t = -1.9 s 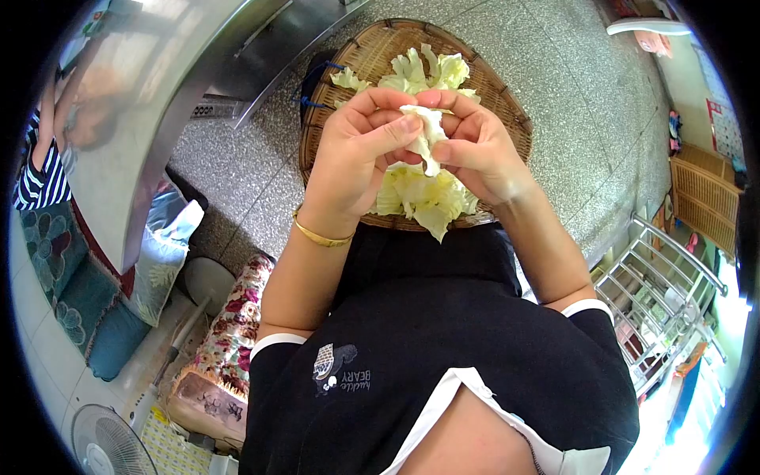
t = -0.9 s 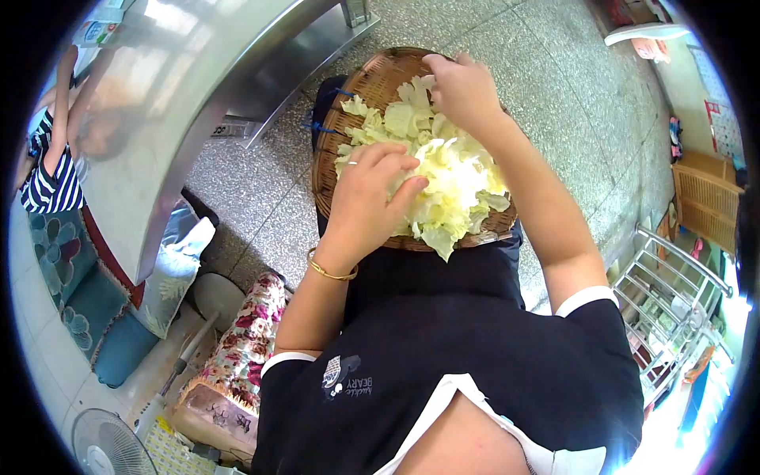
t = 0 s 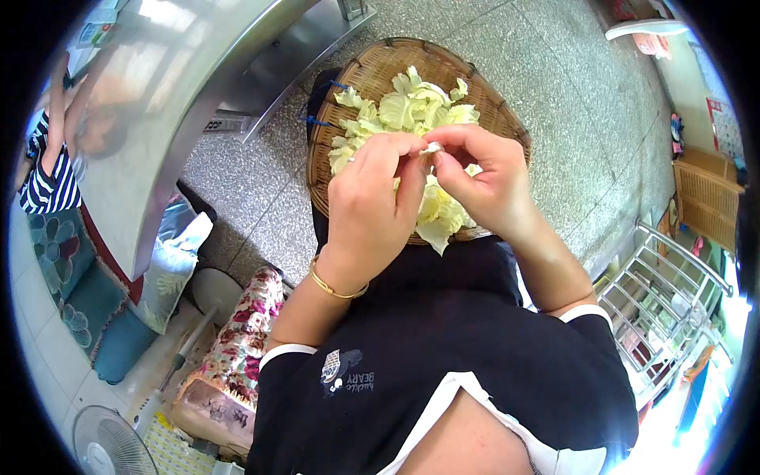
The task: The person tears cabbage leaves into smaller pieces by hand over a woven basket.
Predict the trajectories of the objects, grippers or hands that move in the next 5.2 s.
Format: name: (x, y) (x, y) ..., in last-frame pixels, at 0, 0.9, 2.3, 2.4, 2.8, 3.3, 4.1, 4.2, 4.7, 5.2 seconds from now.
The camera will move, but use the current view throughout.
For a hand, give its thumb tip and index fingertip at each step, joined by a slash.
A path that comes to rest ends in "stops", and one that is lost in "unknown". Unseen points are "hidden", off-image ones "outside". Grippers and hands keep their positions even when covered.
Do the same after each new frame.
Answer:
green cabbage leaf piece: (407, 100) (407, 100) (408, 95) (399, 93) (426, 111) (426, 111) hidden hidden hidden hidden
pale cabbage leaf piece: hidden hidden hidden hidden hidden hidden hidden hidden (469, 135) (449, 125)
left hand: (422, 161)/(416, 148) (420, 159)/(421, 152) (399, 174)/(398, 152) (399, 173)/(396, 153) (375, 153)/(375, 136) (390, 102)/(396, 93) (388, 112)/(384, 94) (433, 137)/(429, 121) (463, 149)/(469, 131) (447, 140)/(448, 133)
right hand: (432, 157)/(428, 140) (425, 157)/(419, 144) (421, 78)/(435, 71) (408, 86)/(422, 78) (445, 171)/(440, 162) (463, 213)/(466, 212) (503, 171)/(505, 140) (500, 177)/(500, 149) (517, 156)/(509, 143) (458, 145)/(452, 122)

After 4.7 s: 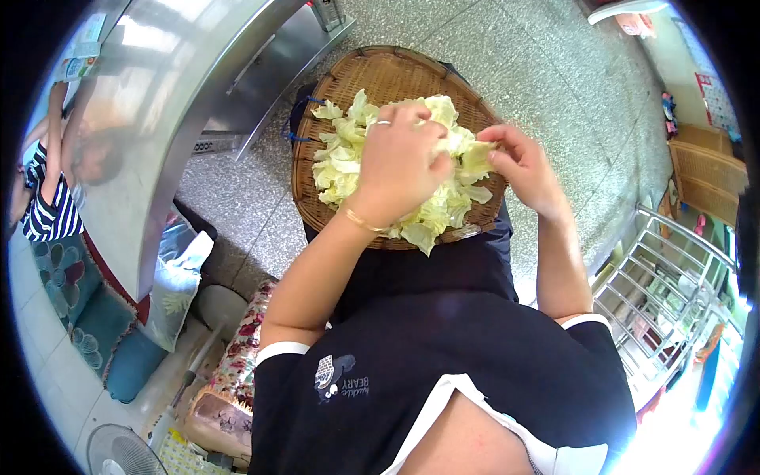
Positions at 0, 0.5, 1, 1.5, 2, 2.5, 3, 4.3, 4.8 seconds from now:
pale cabbage leaf piece: (442, 138) (415, 132) (403, 179) (393, 155) (398, 163) (399, 167) (410, 176) (494, 135) (509, 149)
left hand: (437, 152)/(441, 133) (413, 146)/(416, 139) (391, 178)/(414, 189) (391, 170)/(394, 166) (375, 156)/(377, 153) (391, 181)/(393, 154) (393, 181)/(400, 168) (355, 164)/(353, 151) (395, 155)/(395, 144)
right hand: (495, 153)/(487, 141) (424, 150)/(417, 128) (428, 173)/(417, 167) (421, 156)/(413, 142) (403, 181)/(392, 161) (404, 172)/(404, 166) (421, 172)/(420, 164) (495, 147)/(484, 138) (528, 130)/(508, 142)

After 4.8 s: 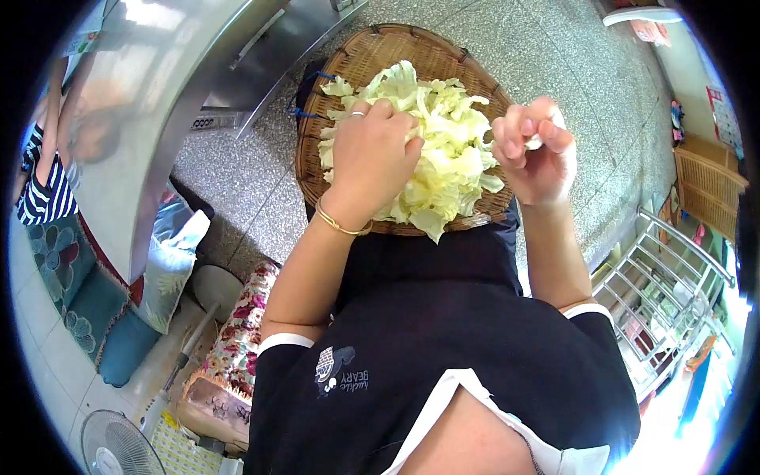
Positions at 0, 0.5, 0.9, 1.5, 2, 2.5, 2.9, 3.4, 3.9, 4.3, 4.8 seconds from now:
broad cabbage leaf piece: (410, 131) (406, 129) (417, 152) (351, 93) (386, 134) hidden hidden hidden hidden hidden hidden
white cabbage rib strip: hidden hidden hidden hidden hidden (386, 178) (407, 165) (412, 199) (424, 203) (430, 197) (431, 184)
left hand: (409, 136)/(410, 125) (389, 124)/(391, 107) (385, 153)/(382, 130) (349, 102)/(343, 95) (359, 147)/(360, 131) (376, 186)/(383, 173) (388, 164)/(381, 147) (411, 178)/(402, 155) (418, 181)/(401, 166) (424, 177)/(407, 168) (416, 181)/(412, 171)
right hand: (555, 122)/(533, 132) (468, 110)/(462, 108) (445, 177)/(443, 146) (457, 121)/(461, 111) (429, 175)/(438, 162) (452, 130)/(459, 115) (407, 185)/(415, 183) (429, 181)/(420, 176) (439, 190)/(435, 186) (443, 181)/(443, 174) (437, 190)/(440, 182)

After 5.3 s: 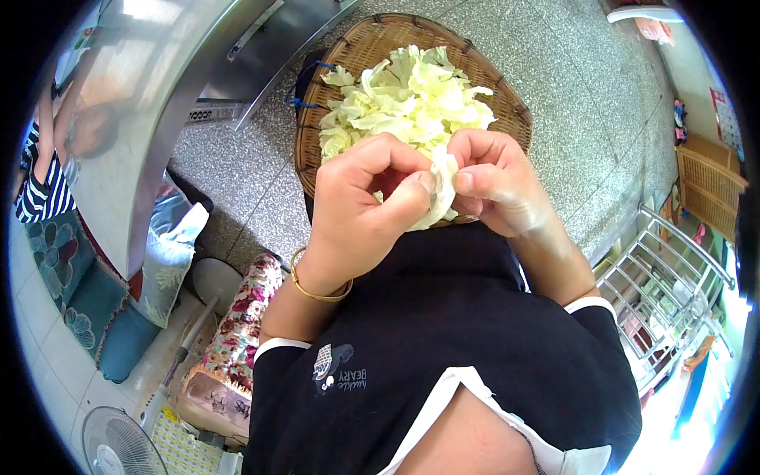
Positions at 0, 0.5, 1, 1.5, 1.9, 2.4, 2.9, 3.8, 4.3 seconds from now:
white cabbage rib strip: (441, 188) (488, 411) (526, 391) hidden hidden hidden hidden hidden hidden
left hand: (422, 178)/(421, 178) (478, 439)/(502, 430) (444, 408)/(434, 320) (341, 178)/(355, 156) (348, 185)/(358, 183) (334, 146)/(326, 136) (328, 144)/(328, 133) (417, 167)/(397, 131) (407, 152)/(407, 120)
right hand: (455, 176)/(447, 175) (548, 465)/(552, 439) (545, 404)/(532, 370) (458, 153)/(466, 157) (414, 191)/(417, 173) (453, 142)/(455, 136) (418, 161)/(423, 159) (425, 145)/(420, 134) (446, 139)/(452, 112)

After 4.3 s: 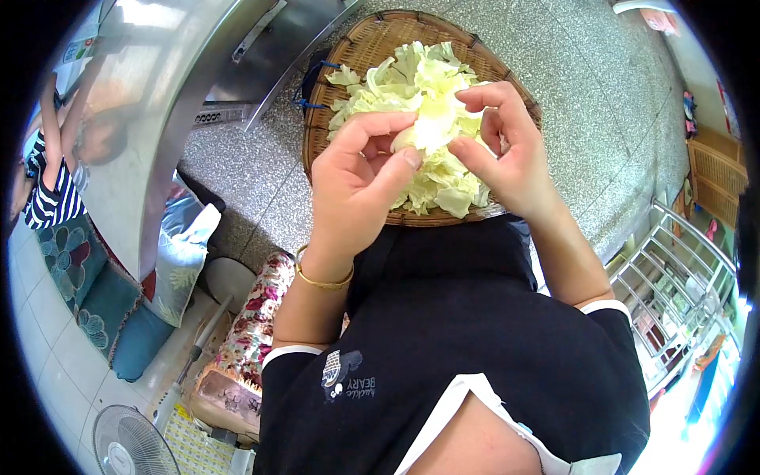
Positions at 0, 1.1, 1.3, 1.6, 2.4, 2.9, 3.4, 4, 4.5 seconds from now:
pale cabbage leaf piece: (427, 131) (450, 133) (451, 140) (393, 135) (421, 136) (441, 146) (481, 125) hidden hidden
left hand: (412, 152)/(411, 119) (430, 173)/(457, 161) (426, 171)/(446, 164) (391, 144)/(384, 121) (404, 131)/(397, 123) (424, 149)/(434, 126) (321, 141)/(328, 129) (349, 162)/(347, 151) (367, 141)/(371, 126)
right hand: (453, 137)/(458, 109) (456, 119)/(444, 122) (466, 112)/(458, 118) (466, 116)/(463, 120) (431, 151)/(456, 146) (443, 153)/(439, 144) (483, 130)/(477, 114) (470, 136)/(470, 123) (418, 162)/(416, 130)

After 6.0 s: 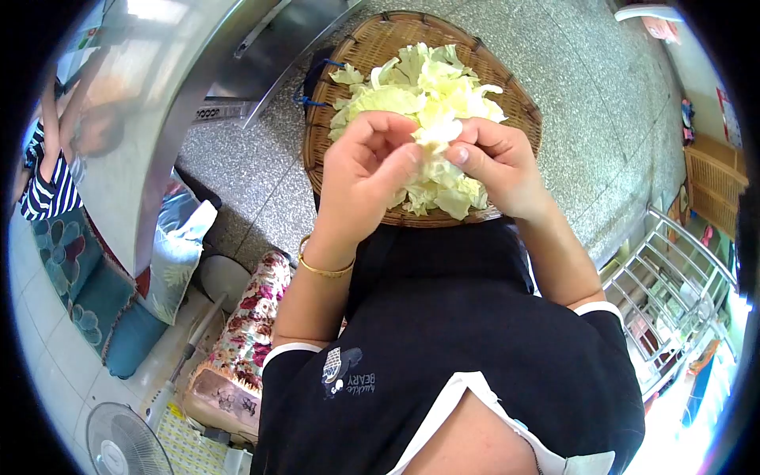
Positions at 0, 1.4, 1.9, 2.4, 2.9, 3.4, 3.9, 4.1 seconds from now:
ruffled cabbage leaf piece: (436, 134) (439, 143) (437, 130) (429, 110) hidden hidden hidden hidden
left hand: (417, 150)/(409, 129) (434, 154)/(428, 129) (422, 146)/(408, 134) (429, 187)/(441, 170) (368, 157)/(373, 146) (349, 138)/(350, 121) (374, 119)/(372, 111) (374, 115)/(366, 105)
right hand: (446, 149)/(449, 161) (477, 116)/(475, 117) (441, 153)/(442, 137) (484, 116)/(491, 102) (445, 202)/(445, 192) (610, 140)/(610, 129) (557, 173)/(568, 174) (726, 138)/(716, 135)

